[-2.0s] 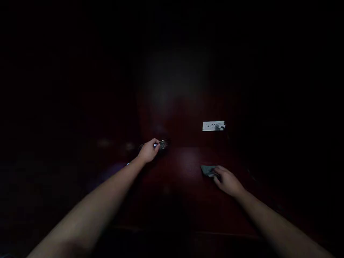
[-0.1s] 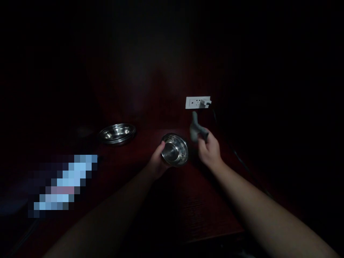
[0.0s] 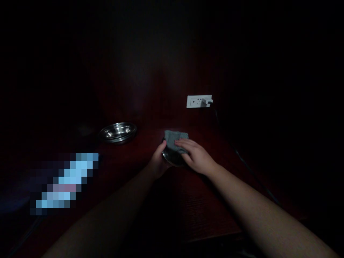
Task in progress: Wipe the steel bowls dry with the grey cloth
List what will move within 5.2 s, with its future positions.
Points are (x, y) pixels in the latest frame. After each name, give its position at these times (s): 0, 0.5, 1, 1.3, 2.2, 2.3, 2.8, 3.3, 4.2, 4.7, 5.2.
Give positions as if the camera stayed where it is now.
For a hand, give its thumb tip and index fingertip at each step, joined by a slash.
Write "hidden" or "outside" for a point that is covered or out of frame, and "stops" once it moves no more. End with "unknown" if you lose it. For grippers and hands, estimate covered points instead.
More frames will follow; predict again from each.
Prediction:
small steel bowl: (174, 155) (176, 150) (175, 154) (174, 152) (174, 146) (173, 145) (171, 145) (171, 146) (173, 147) stops
grey cloth: (176, 140) (179, 148) (178, 147) (178, 146) (176, 153) (176, 152) (179, 150) (177, 153) (176, 157) stops
left hand: (166, 141)/(178, 143) (171, 145)/(176, 142) (167, 142)/(180, 143) (167, 142)/(179, 143) (169, 149)/(172, 139) (168, 148)/(172, 140) (165, 146)/(173, 143) (166, 146)/(170, 143) stops
right hand: (181, 154)/(174, 145) (179, 162)/(172, 149) (180, 163)/(176, 159) (181, 163)/(175, 159) (174, 171)/(171, 155) (174, 169)/(171, 156) (175, 178)/(170, 154) (177, 168)/(167, 160) (175, 171)/(166, 158) stops

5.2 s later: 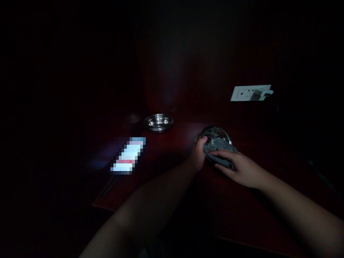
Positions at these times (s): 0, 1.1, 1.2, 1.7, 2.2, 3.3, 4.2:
left hand: (205, 137)/(210, 134) (211, 144)/(208, 134) (209, 143)/(207, 134) (208, 142)/(210, 138) (207, 134)/(217, 136) (200, 129)/(224, 137) (207, 135)/(218, 139)
right hand: (216, 166)/(207, 154) (218, 162)/(209, 152) (218, 163)/(209, 152) (217, 164)/(209, 150) (221, 160)/(208, 150) (217, 163)/(205, 148) (225, 164)/(212, 154)

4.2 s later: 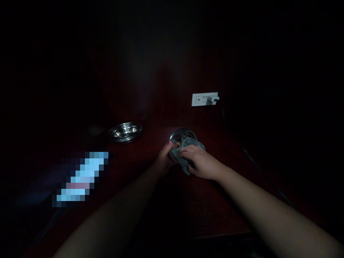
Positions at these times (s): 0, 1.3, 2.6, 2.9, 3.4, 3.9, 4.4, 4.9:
small steel bowl: (183, 142) (185, 143) (179, 143) (182, 144) (187, 145) (188, 148) (185, 144) (184, 143)
grey cloth: (186, 153) (190, 155) (187, 150) (183, 154) (184, 156) (187, 149) (190, 147) (185, 155)
left hand: (171, 141)/(182, 144) (180, 145)/(180, 140) (175, 143)/(177, 141) (164, 137)/(186, 140) (170, 138)/(191, 144) (174, 139)/(190, 142) (173, 139)/(188, 141) (169, 139)/(189, 143)
right hand: (189, 165)/(177, 158) (185, 166)/(177, 156) (186, 167)/(175, 152) (182, 171)/(171, 153) (181, 167)/(173, 148) (182, 158)/(177, 142) (184, 157)/(182, 146) (183, 164)/(175, 156)

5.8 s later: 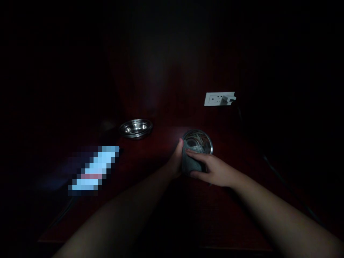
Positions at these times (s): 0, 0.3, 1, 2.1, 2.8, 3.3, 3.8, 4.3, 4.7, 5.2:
grey cloth: (192, 158) (197, 161) (201, 158) (198, 163) (198, 163) (198, 162) (200, 163) (203, 163) (198, 163) (198, 159)
left hand: (181, 138)/(204, 144) (183, 139)/(203, 143) (184, 139)/(202, 143) (181, 138)/(202, 143) (182, 139)/(200, 146) (185, 141)/(199, 147) (194, 154)/(195, 149) (195, 155)/(196, 146) (177, 136)/(195, 142) (186, 140)/(198, 143)
right hand: (192, 175)/(185, 152) (194, 166)/(188, 158) (195, 165)/(189, 157) (196, 171)/(186, 152) (196, 172)/(187, 153) (197, 176)/(187, 152) (197, 168)/(188, 155) (197, 172)/(188, 155) (197, 176)/(187, 158) (197, 166)/(188, 155)

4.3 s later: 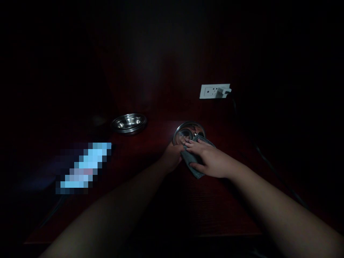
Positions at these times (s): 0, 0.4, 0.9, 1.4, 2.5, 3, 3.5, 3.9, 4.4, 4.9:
grey cloth: (197, 156) (193, 157) (192, 152) (192, 153) (189, 148) (186, 150) (190, 149) (190, 151) stops
left hand: (189, 149)/(191, 139) (171, 130)/(190, 136) (180, 134)/(192, 136) (184, 138)/(185, 141) (168, 131)/(182, 131) (169, 132)/(187, 132) (172, 130)/(191, 131) (172, 132)/(191, 134) (178, 134)/(185, 134) (178, 133)/(188, 133)
right hand: (192, 165)/(183, 149) (192, 169)/(182, 151) (192, 160)/(183, 149) (189, 156)/(183, 155) (188, 164)/(178, 146) (184, 168)/(178, 146) (195, 161)/(180, 149) (196, 163)/(179, 148) (197, 164)/(180, 148) (200, 163)/(180, 150)

